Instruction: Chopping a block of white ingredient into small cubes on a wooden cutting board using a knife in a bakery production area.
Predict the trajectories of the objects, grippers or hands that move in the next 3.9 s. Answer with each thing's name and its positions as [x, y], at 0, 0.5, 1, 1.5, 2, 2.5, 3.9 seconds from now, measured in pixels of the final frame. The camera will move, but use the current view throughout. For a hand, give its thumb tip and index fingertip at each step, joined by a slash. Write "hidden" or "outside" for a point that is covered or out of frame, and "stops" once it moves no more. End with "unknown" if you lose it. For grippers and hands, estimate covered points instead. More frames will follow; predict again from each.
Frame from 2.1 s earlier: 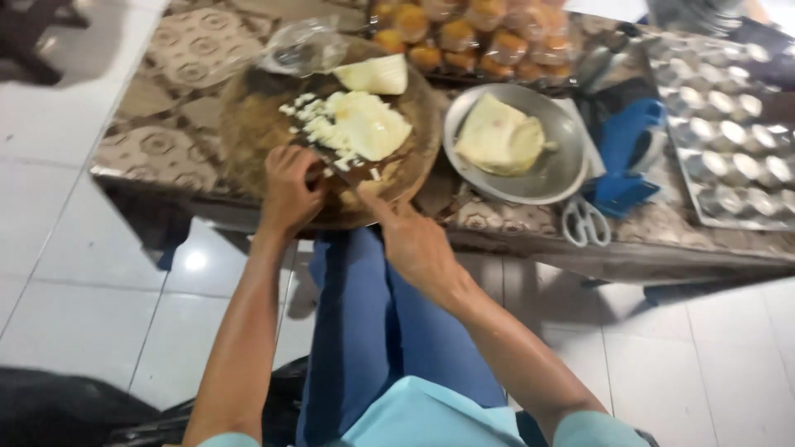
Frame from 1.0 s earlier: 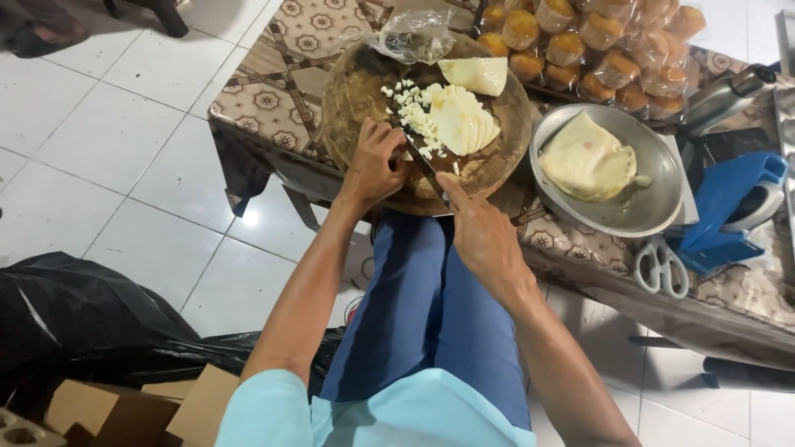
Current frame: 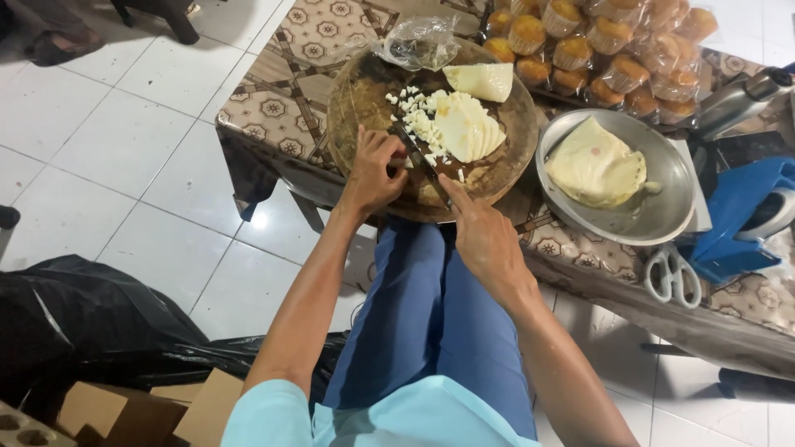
left hand: [402, 168]/[400, 158] [400, 167]/[399, 157] [399, 165]/[398, 161] [397, 162]/[397, 161] [390, 158]/[393, 161] stops

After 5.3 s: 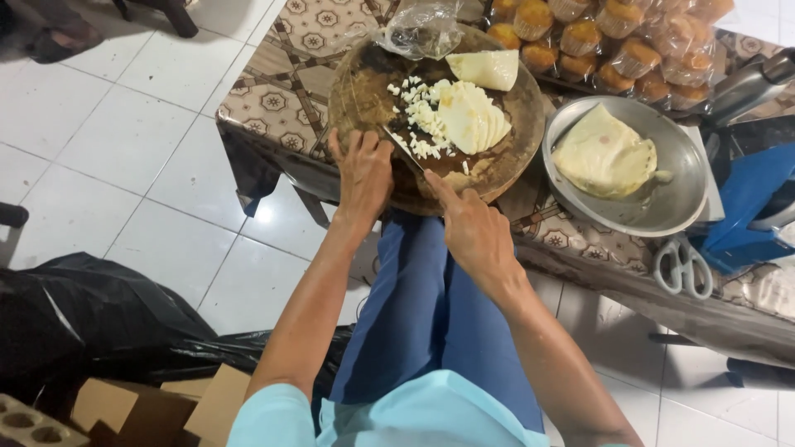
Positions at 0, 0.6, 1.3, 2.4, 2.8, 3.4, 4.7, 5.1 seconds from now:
kitchen knife: [416, 165] [414, 175] [420, 169] [449, 153] [434, 146] [431, 143] [434, 128] [427, 126]
left hand: [386, 152]/[386, 157] [376, 157]/[378, 159] [386, 151]/[384, 151] [406, 143]/[410, 139] [408, 145]/[403, 145] [396, 155]/[400, 146] [394, 140]/[392, 139] [374, 134]/[378, 122]
right hand: [455, 204]/[432, 173] [449, 211]/[428, 180] [450, 208]/[429, 178] [483, 197]/[465, 167] [473, 181]/[451, 152] [473, 179]/[447, 151] [457, 162]/[443, 135] [449, 164]/[434, 139]

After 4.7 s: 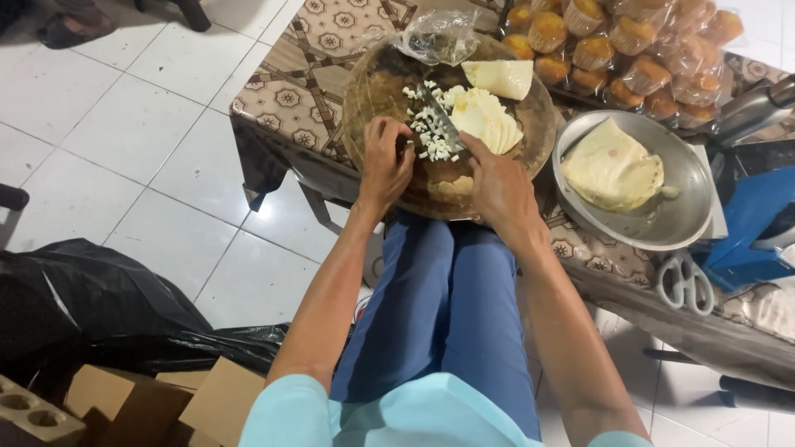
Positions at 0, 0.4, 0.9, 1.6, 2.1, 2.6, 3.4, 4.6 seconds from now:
kitchen knife: [451, 129] [444, 128] [433, 140] [449, 129] [440, 132] [444, 133] [442, 132] [486, 126]
left hand: [409, 140]/[407, 139] [389, 133]/[395, 121] [403, 163]/[399, 149] [390, 123]/[398, 122] [385, 126]/[396, 124] [386, 127]/[397, 127] [452, 185]/[469, 138] [484, 184]/[482, 115]
right hand: [473, 164]/[459, 137] [463, 166]/[450, 141] [456, 175]/[441, 148] [467, 166]/[456, 138] [465, 171]/[451, 139] [464, 169]/[450, 137] [458, 165]/[490, 111] [503, 146]/[498, 135]

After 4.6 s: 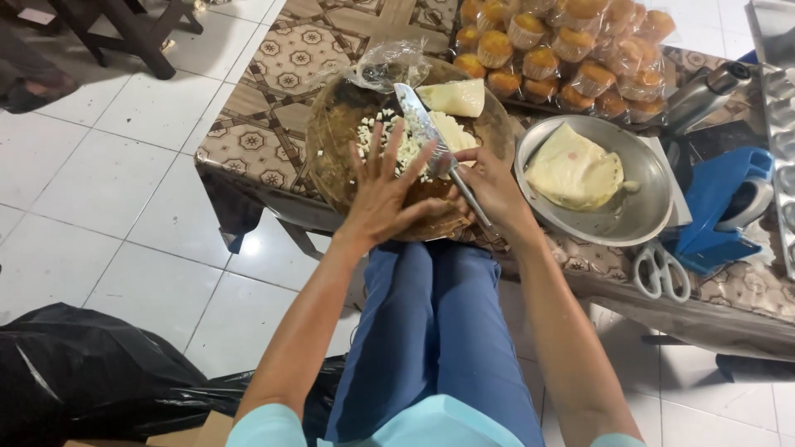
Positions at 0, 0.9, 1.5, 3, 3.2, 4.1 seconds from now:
kitchen knife: [441, 150] [461, 192] [376, 194] [404, 181] [406, 171] [411, 158]
small stack of white slices: hidden hidden hidden [435, 142] [440, 145] [383, 163]
left hand: [448, 205]/[436, 140] [403, 144]/[400, 118] [405, 100]/[380, 106] [424, 152]/[424, 150] [428, 136]/[422, 141] [373, 159]/[365, 146]
right hand: [459, 167]/[454, 157] [489, 204]/[479, 193] [385, 221]/[383, 190] [425, 213]/[409, 192] [427, 197]/[414, 181] [436, 198]/[423, 165]

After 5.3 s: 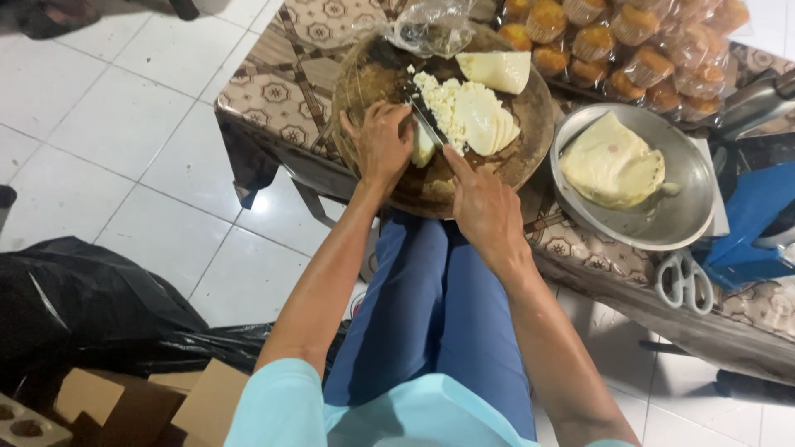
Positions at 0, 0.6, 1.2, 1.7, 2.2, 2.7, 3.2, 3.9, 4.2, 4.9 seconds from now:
left hand: [410, 126]/[412, 109] [409, 124]/[406, 111] [410, 121]/[407, 112] [402, 126]/[402, 117] [404, 125]/[405, 118] [403, 124]/[402, 118] [405, 126]/[403, 121] [401, 124]/[402, 125] stops

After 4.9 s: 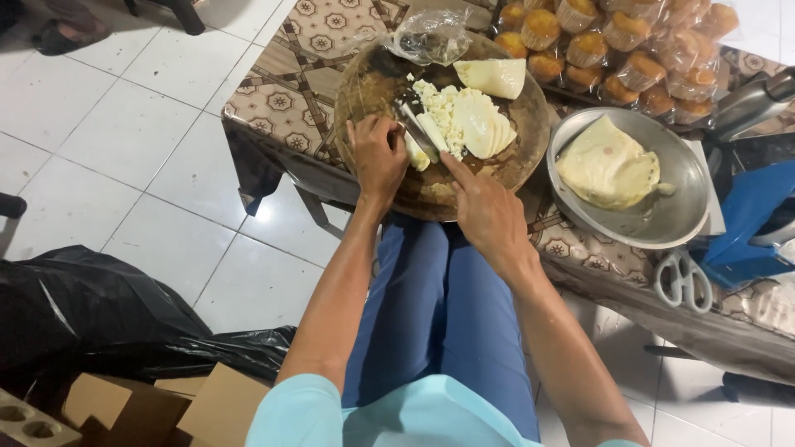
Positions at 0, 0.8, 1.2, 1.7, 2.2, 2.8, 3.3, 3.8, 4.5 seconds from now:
kitchen knife: [432, 149] [437, 146] [432, 149] [430, 154] [430, 151] [435, 150] [421, 157] [427, 153] [462, 151]
small stack of white slices: [416, 151] [415, 152] [416, 152] [414, 152] [413, 151] [412, 154] [412, 157] [411, 156] [434, 141]
left hand: [398, 127]/[399, 133] [399, 132]/[401, 138] [398, 132]/[398, 138] [399, 137]/[396, 139] [395, 135]/[395, 139] [397, 141]/[393, 144] [395, 143]/[393, 148] [395, 144]/[394, 146] [413, 141]/[408, 106]
right hand: [458, 185]/[442, 152] [456, 181]/[443, 152] [458, 187]/[440, 153] [453, 194]/[436, 164] [459, 192]/[440, 159] [459, 186]/[444, 154] [455, 198]/[432, 167] [456, 194]/[436, 163] [466, 175]/[482, 157]

